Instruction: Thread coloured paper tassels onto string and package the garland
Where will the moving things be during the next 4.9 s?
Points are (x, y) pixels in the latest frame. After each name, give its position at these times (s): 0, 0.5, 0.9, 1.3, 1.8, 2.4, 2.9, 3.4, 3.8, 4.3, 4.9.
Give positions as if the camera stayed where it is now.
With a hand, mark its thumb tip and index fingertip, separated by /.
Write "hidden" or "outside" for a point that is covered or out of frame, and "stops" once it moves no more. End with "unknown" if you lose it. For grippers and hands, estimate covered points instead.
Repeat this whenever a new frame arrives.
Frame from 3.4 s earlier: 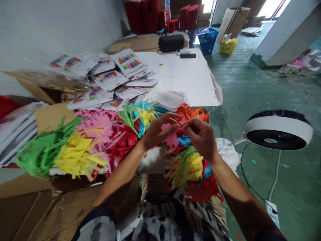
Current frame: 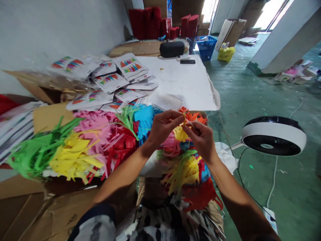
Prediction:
yellow paper tassel: (181, 132) (180, 134) (181, 134) (181, 131) (181, 133) (181, 133) (178, 133) (170, 129) (170, 129) hidden hidden
light green paper tassel: (128, 116) (128, 116) (128, 116) (128, 116) (128, 116) (128, 116) (128, 116) (128, 116) (126, 116) (174, 137) (174, 135)
white string: (191, 124) (189, 126) (189, 124) (189, 123) (189, 123) (189, 123) (187, 122) (207, 124) (192, 129) hidden hidden
left hand: (185, 117)/(183, 118) (182, 119)/(182, 121) (187, 123)/(184, 123) (185, 119)/(180, 119) (186, 124)/(183, 124) (188, 120)/(187, 121) (188, 128)/(190, 117) (143, 131)/(151, 133) (135, 124)/(136, 124) (181, 126)/(180, 125) (179, 120)/(178, 119)
right hand: (182, 127)/(184, 130) (181, 128)/(184, 132) (182, 126)/(185, 131) (192, 123)/(188, 127) (188, 125)/(187, 132) (187, 129)/(186, 129) (186, 126)/(188, 126) (210, 119)/(213, 121) (193, 123)/(195, 125) (179, 126)/(179, 132) (181, 127)/(179, 133)

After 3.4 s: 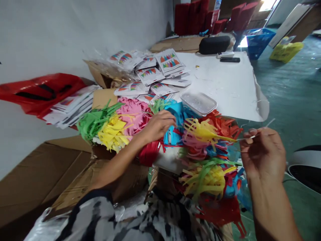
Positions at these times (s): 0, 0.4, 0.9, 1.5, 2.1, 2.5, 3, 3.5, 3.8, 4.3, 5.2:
light green paper tassel: (157, 106) (159, 108) (204, 139) (205, 138) (203, 137) (206, 139) (205, 139) (205, 138) (206, 142) (205, 140) (201, 140)
white string: (252, 136) (230, 136) hidden hidden (221, 131) (227, 130) (222, 131) (219, 130) (225, 131) (222, 128) (222, 129)
left hand: (173, 126)/(180, 129) (167, 117)/(166, 117) (219, 130)/(217, 129) (217, 123)/(215, 121) (213, 123)/(210, 122) (217, 121)/(211, 124) (216, 124)/(213, 124) (215, 121)/(210, 123) (220, 121)/(217, 122) (222, 126)/(216, 124) (221, 128)/(215, 126)
right hand: (261, 130)/(262, 133) (234, 130)/(234, 133) (218, 129)/(213, 136) (218, 131)/(212, 137) (213, 132)/(213, 140) (216, 129)/(216, 140) (217, 130)/(216, 138) (215, 130)/(216, 140) (216, 129)/(219, 142) (217, 130)/(216, 138) (223, 132)/(222, 139)

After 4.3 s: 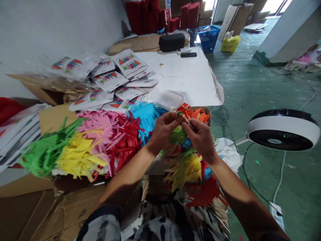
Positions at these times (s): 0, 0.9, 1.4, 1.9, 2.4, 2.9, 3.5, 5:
light green paper tassel: (177, 135) (174, 136) (173, 129) (175, 128) (185, 127) (197, 162) (200, 164) hidden
multicoloured tassel garland bunch: (192, 171) (192, 171) (192, 171) (192, 171) (192, 166) (199, 166) (200, 170) (189, 164)
white string: (186, 120) (186, 122) (188, 123) (186, 124) (213, 116) (257, 85) (226, 162) (202, 142)
left hand: (184, 119)/(180, 118) (184, 121)/(180, 120) (188, 127)/(178, 122) (185, 128)/(179, 125) (190, 124)/(197, 122) (210, 147)/(199, 138) (210, 150)/(198, 147) (206, 157)/(194, 149)
right hand: (182, 123)/(185, 130) (187, 124)/(188, 131) (186, 128)/(190, 123) (187, 126)/(187, 127) (227, 101)/(225, 107) outside (213, 156)/(220, 160) (198, 145)/(200, 142)

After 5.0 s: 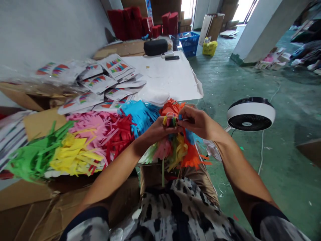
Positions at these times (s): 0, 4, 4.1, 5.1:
multicoloured tassel garland bunch: (176, 144) (161, 217) (160, 223) (141, 228)
white string: (182, 121) (202, 188) (195, 188) (148, 190)
left hand: (185, 131)/(177, 129) (177, 202)/(169, 200) (174, 210)/(167, 209) (146, 212)/(141, 210)
right hand: (178, 123)/(180, 121) (215, 202)/(204, 168) (181, 197)/(168, 172) (151, 203)/(151, 204)

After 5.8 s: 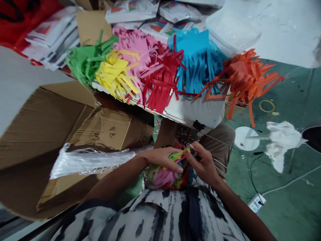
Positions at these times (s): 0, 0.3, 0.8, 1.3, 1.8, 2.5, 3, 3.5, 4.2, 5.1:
multicoloured tassel garland bunch: (170, 171) (170, 175) (176, 152) (172, 151) (161, 162) (142, 157) (145, 160) (148, 164) (150, 157) (140, 144)
white string: (191, 147) (190, 150) hidden hidden hidden (155, 127) (153, 142) (150, 154) (147, 144) (152, 149)
left hand: (181, 175)/(185, 164) (180, 191)/(183, 179) (185, 157)/(182, 145) (177, 159)/(177, 140) (175, 178)/(181, 129) (148, 151)/(154, 142) unknown
right hand: (184, 151)/(188, 157) (185, 157)/(188, 158) (176, 140)/(183, 145) (164, 142)/(172, 141) (154, 150)/(161, 150) (159, 139)/(161, 130) (161, 145)/(165, 152) (157, 142)/(166, 145) unknown

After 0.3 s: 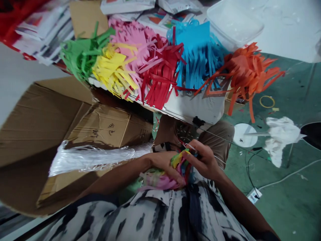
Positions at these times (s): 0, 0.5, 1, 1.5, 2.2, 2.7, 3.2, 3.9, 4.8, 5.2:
multicoloured tassel garland bunch: (170, 171) (175, 148) (172, 147) (161, 158) (142, 153) (145, 156) (148, 160) (149, 153) (140, 140) (145, 141)
white string: (190, 146) hidden hidden hidden (155, 122) (152, 138) (150, 149) (146, 140) (152, 145) (150, 136)
left hand: (180, 186)/(183, 174) (185, 153)/(182, 141) (177, 155)/(177, 136) (175, 173)/(181, 125) (147, 147)/(153, 138) unknown
right hand: (185, 153)/(188, 154) (176, 136)/(183, 141) (164, 138)/(172, 137) (154, 145)/(161, 146) (159, 134)/(161, 126) (160, 141)/(164, 148) (157, 137)/(166, 140) unknown

